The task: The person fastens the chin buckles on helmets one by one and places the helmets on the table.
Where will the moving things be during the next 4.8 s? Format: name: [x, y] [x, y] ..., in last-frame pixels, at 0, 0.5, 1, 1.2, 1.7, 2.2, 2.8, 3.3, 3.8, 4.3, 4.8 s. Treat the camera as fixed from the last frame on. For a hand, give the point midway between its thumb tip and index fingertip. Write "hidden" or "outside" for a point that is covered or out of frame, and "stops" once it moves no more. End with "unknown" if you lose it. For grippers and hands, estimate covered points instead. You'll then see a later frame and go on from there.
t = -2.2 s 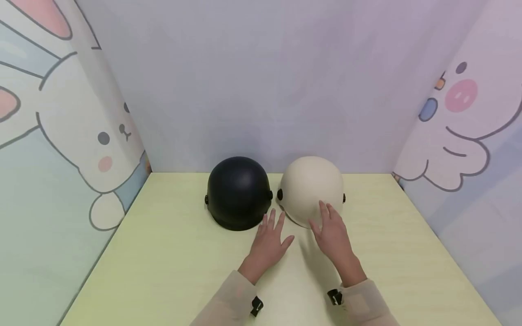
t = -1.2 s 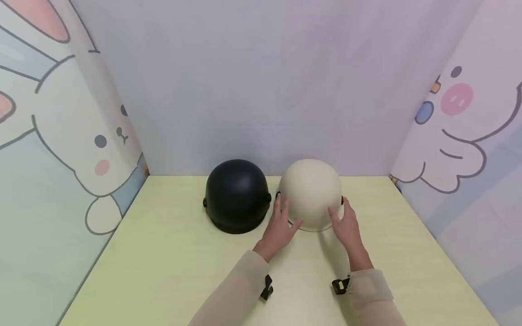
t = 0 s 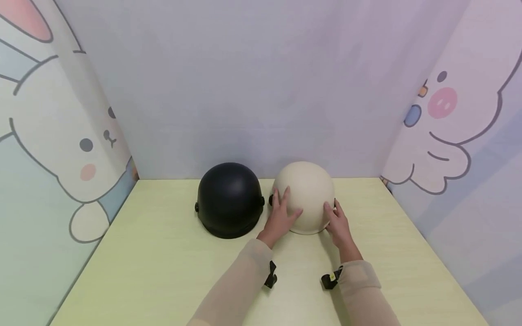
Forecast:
left hand: [296, 198] [294, 197] [292, 197] [292, 198] [289, 199] [287, 204] [287, 214] [287, 214] [285, 212] [284, 205] [285, 198]
right hand: [334, 202] [336, 198] [338, 192] [338, 190] [334, 184] [326, 182] [314, 185] [304, 191] [303, 196] [307, 196] [328, 196]

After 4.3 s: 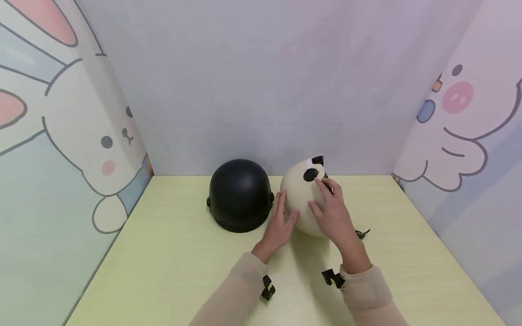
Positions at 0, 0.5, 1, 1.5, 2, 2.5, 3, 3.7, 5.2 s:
cream helmet: [308, 197] [309, 199] [305, 201] [306, 203] [306, 207] [304, 214] stops
left hand: [292, 200] [294, 193] [296, 189] [288, 193] [279, 206] [272, 216] [272, 214] [275, 208] [281, 208]
right hand: [315, 192] [336, 192] [342, 208] [337, 213] [342, 213] [342, 215] [356, 206] [349, 219] [355, 220]

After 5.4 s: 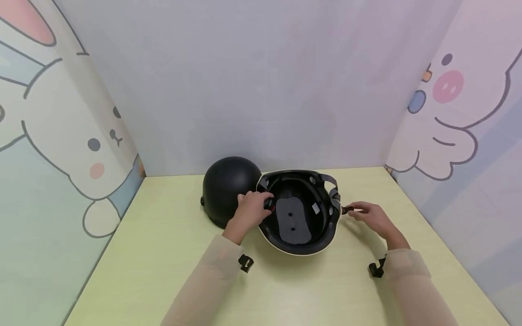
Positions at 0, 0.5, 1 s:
right hand: [352, 212] [369, 201] [365, 184]

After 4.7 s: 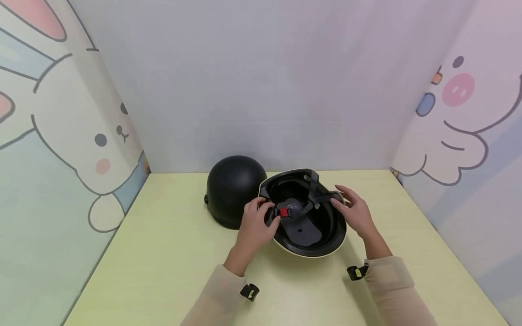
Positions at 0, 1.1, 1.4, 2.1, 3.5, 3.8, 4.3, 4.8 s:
cream helmet: [303, 213] [311, 211] [315, 211] [316, 212] [316, 213] [316, 213] [313, 213] [312, 215]
left hand: [277, 214] [282, 219] [285, 221] [287, 222] [284, 220] [290, 211] [335, 201] [350, 201]
right hand: [337, 194] [350, 193] [353, 188] [349, 187] [358, 195] [357, 195] [355, 195] [353, 198]

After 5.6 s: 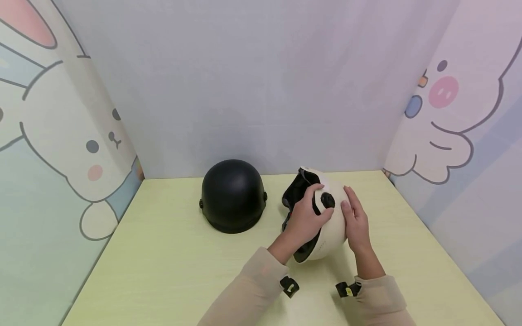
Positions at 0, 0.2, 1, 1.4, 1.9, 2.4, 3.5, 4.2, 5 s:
cream helmet: [316, 215] [323, 214] [323, 210] [320, 210] [315, 210] [311, 211] [307, 220] [308, 220] [320, 205]
left hand: [331, 196] [325, 193] [303, 194] [295, 194] [295, 194] [308, 192] [301, 203] [296, 207] [308, 193]
right hand: [348, 195] [353, 192] [346, 188] [352, 187] [347, 187] [344, 189] [327, 196] [320, 200] [333, 185]

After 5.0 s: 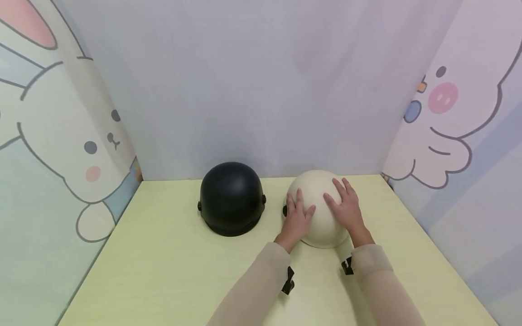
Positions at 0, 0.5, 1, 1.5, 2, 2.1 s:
left hand: [307, 196] [309, 191] [309, 190] [292, 190] [253, 188] [246, 188]
right hand: [333, 188] [335, 182] [336, 180] [330, 177] [303, 179] [296, 180]

